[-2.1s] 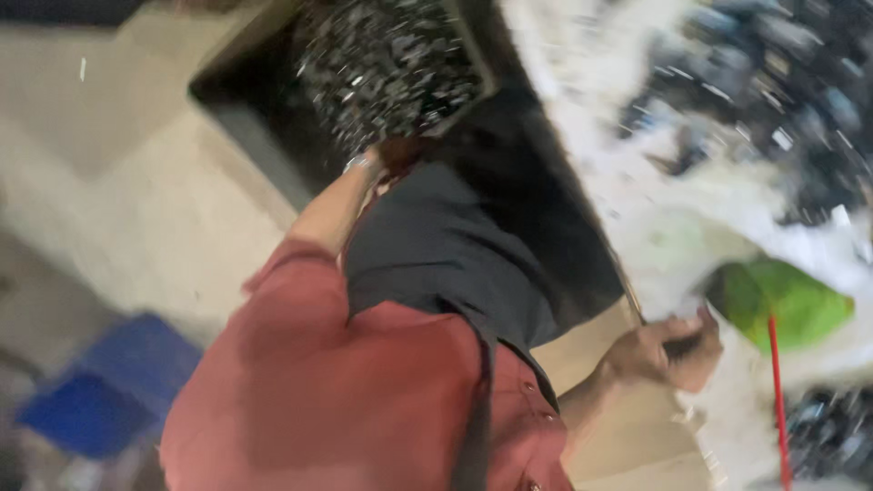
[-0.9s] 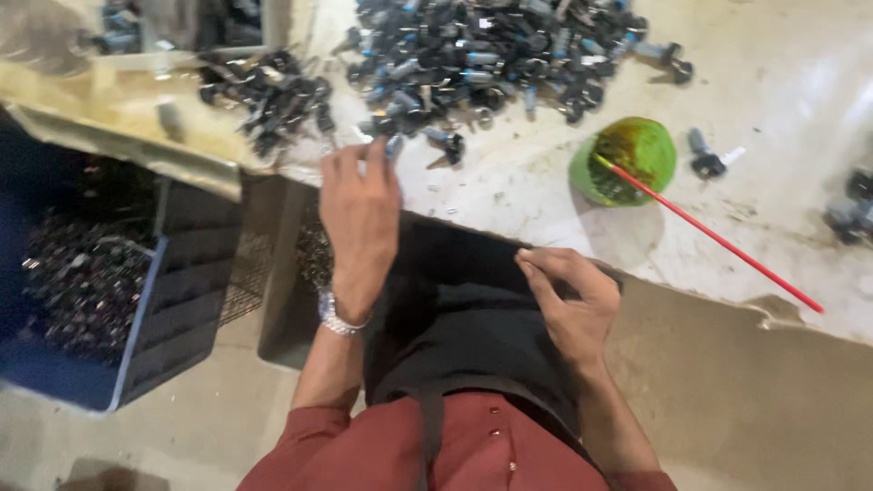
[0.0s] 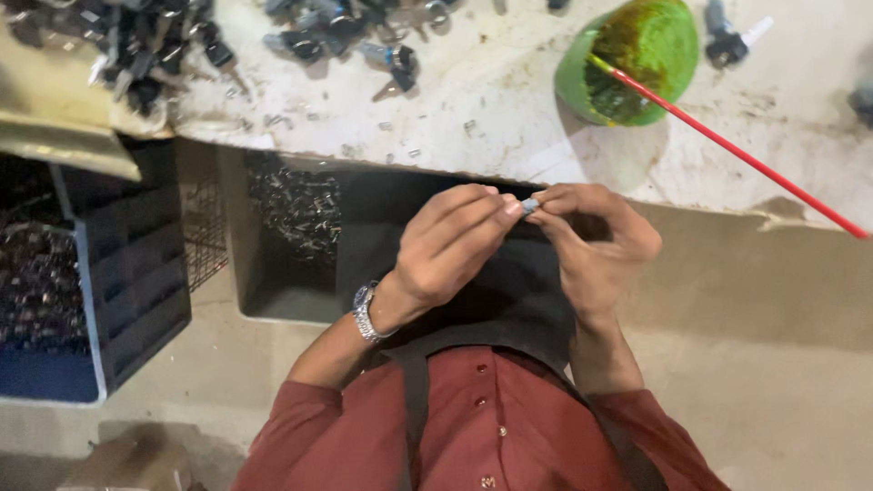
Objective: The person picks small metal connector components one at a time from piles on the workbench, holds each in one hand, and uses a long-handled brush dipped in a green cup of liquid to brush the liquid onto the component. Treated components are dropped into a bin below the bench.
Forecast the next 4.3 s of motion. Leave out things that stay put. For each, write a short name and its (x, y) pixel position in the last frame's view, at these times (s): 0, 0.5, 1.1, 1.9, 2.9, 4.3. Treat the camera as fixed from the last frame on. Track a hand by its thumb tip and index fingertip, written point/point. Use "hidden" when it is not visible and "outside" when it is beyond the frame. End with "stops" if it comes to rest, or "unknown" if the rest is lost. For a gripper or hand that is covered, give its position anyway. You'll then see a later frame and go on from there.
long red-handled brush: (728, 146) (741, 171) (739, 186) (725, 142) stops
metal lock cylinder with black keys: (524, 209) (497, 181) (500, 172) hidden hidden hidden
metal lock cylinder with black keys: (396, 64) (396, 64) (396, 64) (375, 90) (369, 160) (508, 216)
left hand: (505, 218)/(504, 201) (501, 194)/(490, 165) (498, 185)/(485, 150) (372, 99)/(356, 74) (387, 172)/(381, 141) (512, 231)/(496, 209)
right hand: (547, 205)/(563, 202) (821, 218)/(771, 201) (821, 232)/(773, 207) (471, 187)/(483, 133) (482, 181)/(485, 140) (533, 208)/(544, 203)

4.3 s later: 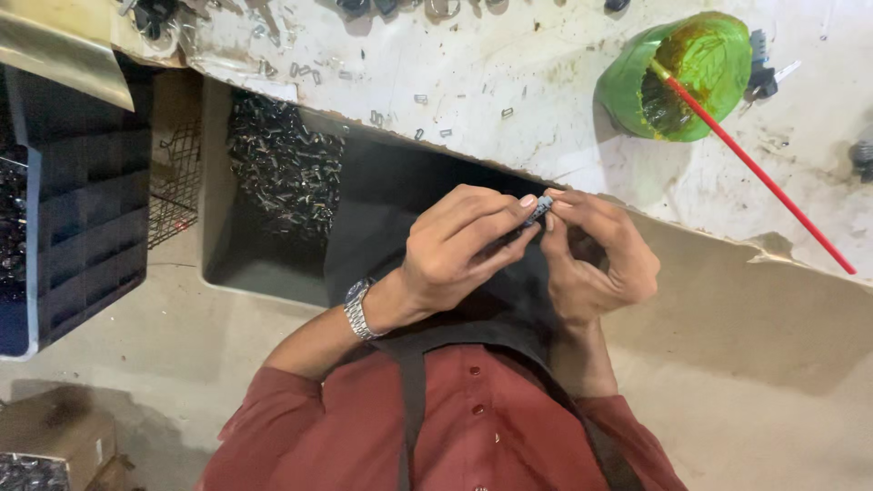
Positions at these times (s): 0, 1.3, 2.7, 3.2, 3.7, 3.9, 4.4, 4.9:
long red-handled brush: (752, 166) (705, 218) (754, 209) (682, 211) (717, 225) (737, 221) (728, 195) (728, 185)
metal lock cylinder with black keys: (537, 210) (538, 170) (631, 143) (596, 139) (667, 130) (686, 132) hidden hidden
metal lock cylinder with black keys: hidden hidden hidden hidden hidden hidden outside (377, 35)
left hand: (533, 226)/(526, 201) (541, 183)/(542, 144) (597, 152)/(587, 59) (571, 149)/(553, 33) (631, 146)/(662, 15) (637, 143)/(680, 20) (321, 183)/(316, 155) (361, 52)/outside
right hand: (553, 207)/(567, 204) (780, 259)/(740, 240) (772, 252)/(757, 225) (716, 250)/(700, 226) (732, 262)/(722, 237) (745, 260)/(734, 233) (701, 197)/(697, 188) (498, 171)/(530, 114)

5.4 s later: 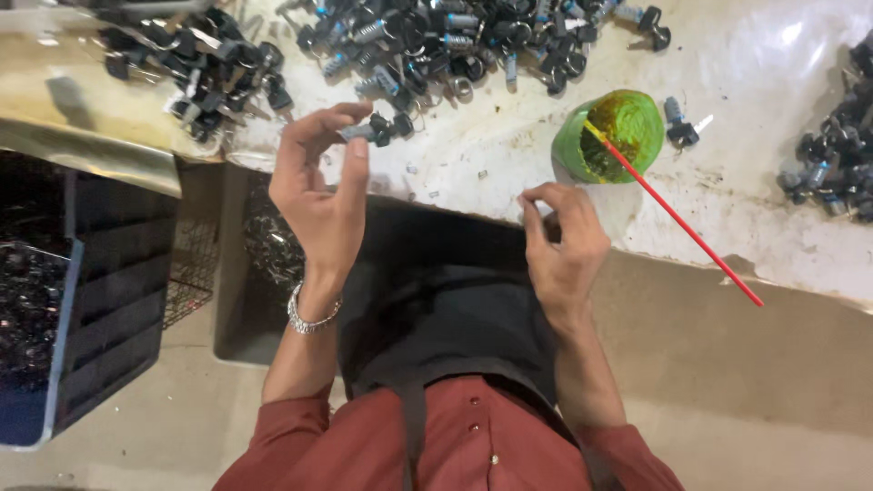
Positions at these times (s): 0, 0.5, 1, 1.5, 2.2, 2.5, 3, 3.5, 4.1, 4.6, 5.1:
long red-handled brush: (672, 213) (672, 213) (672, 213) (672, 213) (649, 247) (636, 256) (680, 210) (620, 166) (620, 166) (620, 166) (695, 199)
metal lock cylinder with black keys: (374, 131) (440, 181) (518, 235) (532, 246) (530, 213) (531, 215) hidden hidden hidden hidden hidden
metal lock cylinder with black keys: hidden (403, 118) (403, 118) (403, 118) (403, 118) (403, 118) (403, 118) (402, 151) (502, 210) (519, 208) (486, 209)
left hand: (362, 139)/(345, 122) (443, 192)/(443, 171) (517, 250)/(505, 227) (519, 262)/(524, 243) (528, 225)/(526, 197) (534, 222)/(530, 197) (385, 222)/(366, 197) (405, 175)/(391, 153) (499, 228)/(497, 197) (494, 244)/(500, 217) (485, 223)/(480, 196)
right hand: (520, 202)/(529, 188) (526, 198)/(527, 190) (533, 248)/(544, 237) (541, 261)/(555, 254) (722, 278)/(683, 273) (701, 288)/(671, 277) (661, 224)/(658, 218) (488, 234)/(512, 178) (538, 225)/(543, 208) (534, 210)/(540, 202) (725, 228)/(701, 213)

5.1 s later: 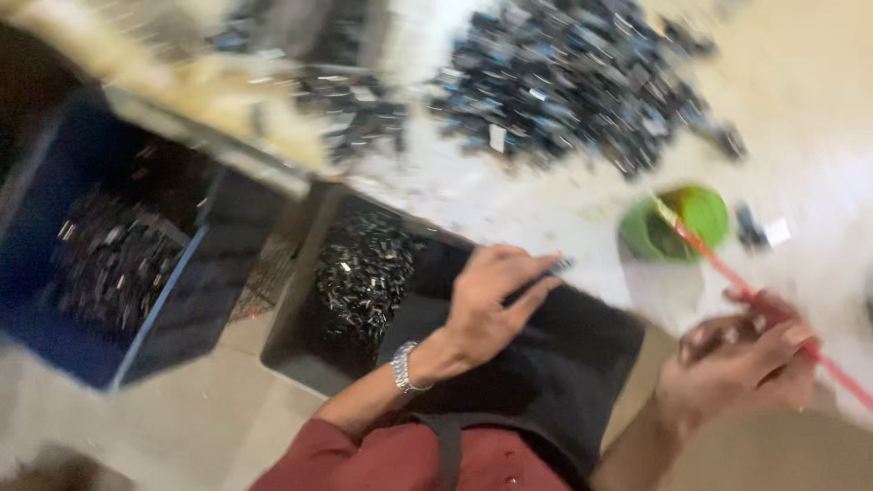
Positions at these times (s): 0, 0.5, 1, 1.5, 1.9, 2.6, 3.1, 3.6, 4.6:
long red-handled brush: (764, 303) (689, 343) (683, 241) (683, 241) (683, 241) (683, 241) (683, 241) (683, 241) (696, 338)
metal lock cylinder with black keys: hidden (486, 148) (486, 148) (482, 183) (472, 165) (474, 160) (598, 272) (587, 282) (561, 276)
left hand: (548, 284)/(549, 257) (559, 297)/(559, 266) (467, 257)/(478, 231) (485, 202)/(478, 186) (481, 179)/(460, 150) (490, 184)/(489, 160) (568, 282)/(584, 290) (560, 298)/(572, 298) (561, 290)/(557, 263)
right hand: (801, 349)/(775, 330) (763, 391)/(726, 374) (687, 313)/(678, 314) (570, 229)/(618, 198) (546, 268)/(573, 235) (602, 255)/(596, 246) (629, 270)/(633, 267) (607, 281)/(616, 275) (787, 393)/(757, 373)

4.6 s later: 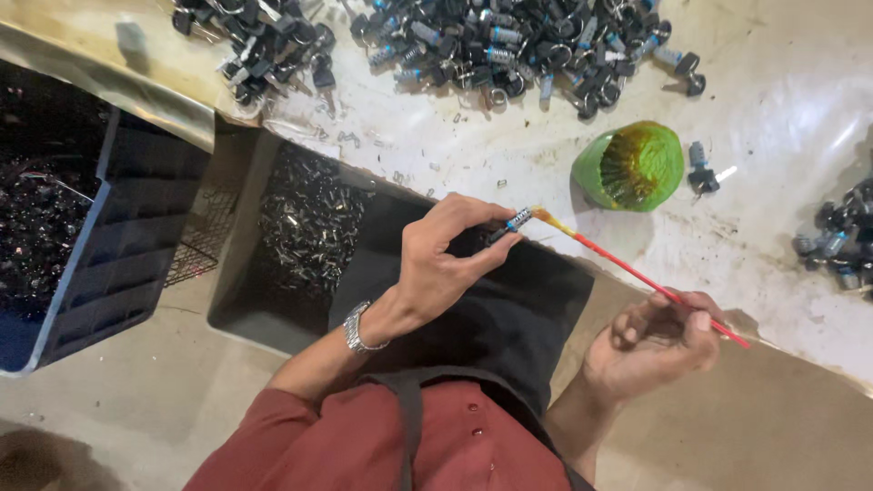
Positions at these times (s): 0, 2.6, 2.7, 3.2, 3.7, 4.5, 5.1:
long red-handled brush: (641, 278) (688, 216) stops
metal lock cylinder with black keys: hidden (335, 135) (366, 132) (432, 172) (429, 197) (480, 199) (527, 243)
left hand: (510, 239)/(505, 210) (339, 137)/(342, 107) (374, 146)/(368, 108) (432, 188)/(437, 163) (452, 192)/(458, 192) (484, 212)/(484, 181) (526, 254)/(528, 222)
right hand: (719, 323)/(693, 306) (680, 227)/(684, 216) (657, 234)/(663, 224) (523, 191)/(518, 173) (546, 197)/(543, 165) (530, 236)/(530, 216) (544, 243)/(554, 237)

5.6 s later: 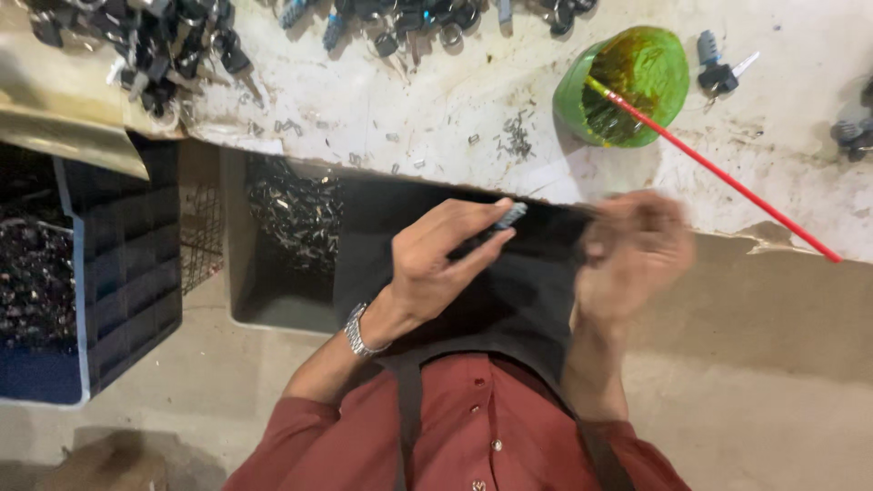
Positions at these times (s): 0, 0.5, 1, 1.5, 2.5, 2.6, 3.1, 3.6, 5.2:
long red-handled brush: (712, 169) (691, 217) (736, 187) (710, 173) (710, 173) (710, 173) (710, 173) (720, 188) (701, 156)
metal lock cylinder with black keys: (506, 220) (496, 185) (426, 205) hidden hidden hidden hidden hidden hidden
metal lock cylinder with black keys: (337, 25) (337, 25) (331, 27) (325, 29) (519, 237) (520, 238) (523, 237) (493, 200) hidden
left hand: (502, 232)/(497, 201) (501, 198)/(492, 164) (432, 208)/(418, 181) (333, 53)/(312, 26) (515, 252)/(528, 212) (518, 255)/(530, 214) (519, 255)/(529, 211) (495, 219)/(486, 188) outside
right hand: (620, 193)/(627, 197) (768, 245)/(730, 230) (807, 255)/(776, 213) (550, 208)/(565, 188) (540, 230)/(549, 225) (540, 233)/(550, 230) (539, 237)/(554, 237) (756, 213)/(743, 197) (521, 194)/(530, 157)

